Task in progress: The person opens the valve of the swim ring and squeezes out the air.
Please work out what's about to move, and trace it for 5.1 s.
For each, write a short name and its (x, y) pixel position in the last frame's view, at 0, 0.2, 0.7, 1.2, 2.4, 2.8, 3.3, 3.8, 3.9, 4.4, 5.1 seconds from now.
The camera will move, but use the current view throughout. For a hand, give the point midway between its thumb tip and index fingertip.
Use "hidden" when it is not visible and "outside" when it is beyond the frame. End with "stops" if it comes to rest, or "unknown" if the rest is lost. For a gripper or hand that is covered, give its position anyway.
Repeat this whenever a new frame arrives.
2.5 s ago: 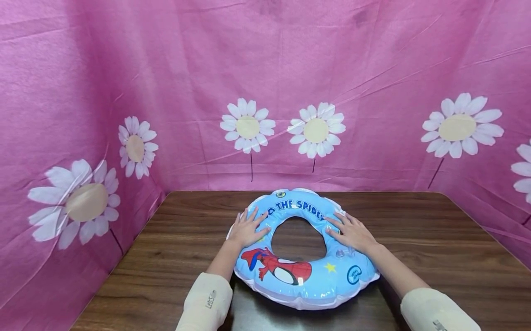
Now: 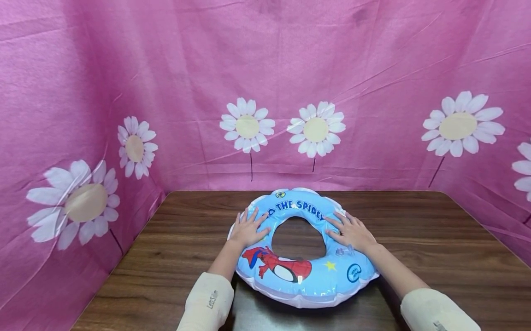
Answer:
blue Spider-Man swim ring: (303, 248) (303, 248) (303, 249) hidden (297, 248) (295, 246) (296, 252) (300, 264) (300, 265) (302, 263) (301, 255)

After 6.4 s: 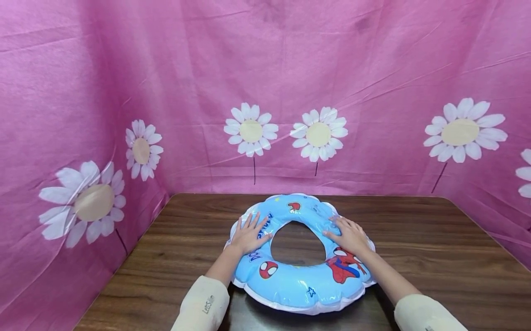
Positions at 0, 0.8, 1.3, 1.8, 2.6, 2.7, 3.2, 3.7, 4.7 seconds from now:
right hand: (333, 228) (334, 228) (334, 228) (334, 228) (335, 228) (335, 228) (334, 227) (335, 226) (333, 251)

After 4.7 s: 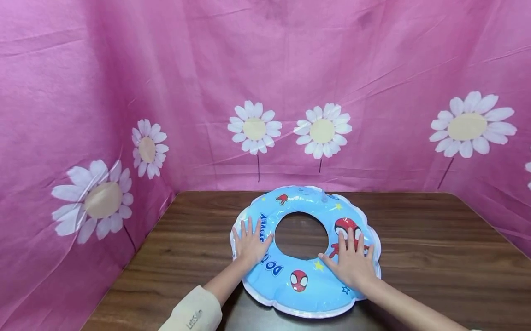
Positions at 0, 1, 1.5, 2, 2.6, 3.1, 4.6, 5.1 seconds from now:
right hand: (337, 247) (336, 248) (322, 253) (338, 229) (332, 213) (329, 216) unknown

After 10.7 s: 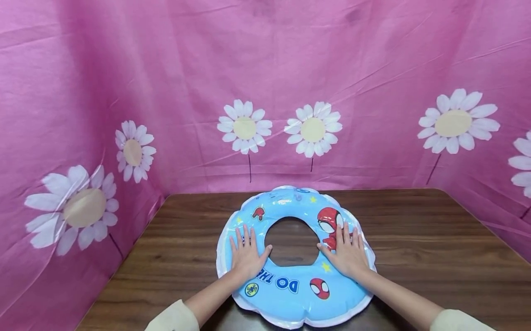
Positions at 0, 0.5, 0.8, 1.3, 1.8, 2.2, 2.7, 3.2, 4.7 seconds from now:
left hand: (266, 239) (256, 227) (263, 210) (266, 216) unknown
right hand: (337, 238) (352, 222) (336, 205) (324, 216) unknown

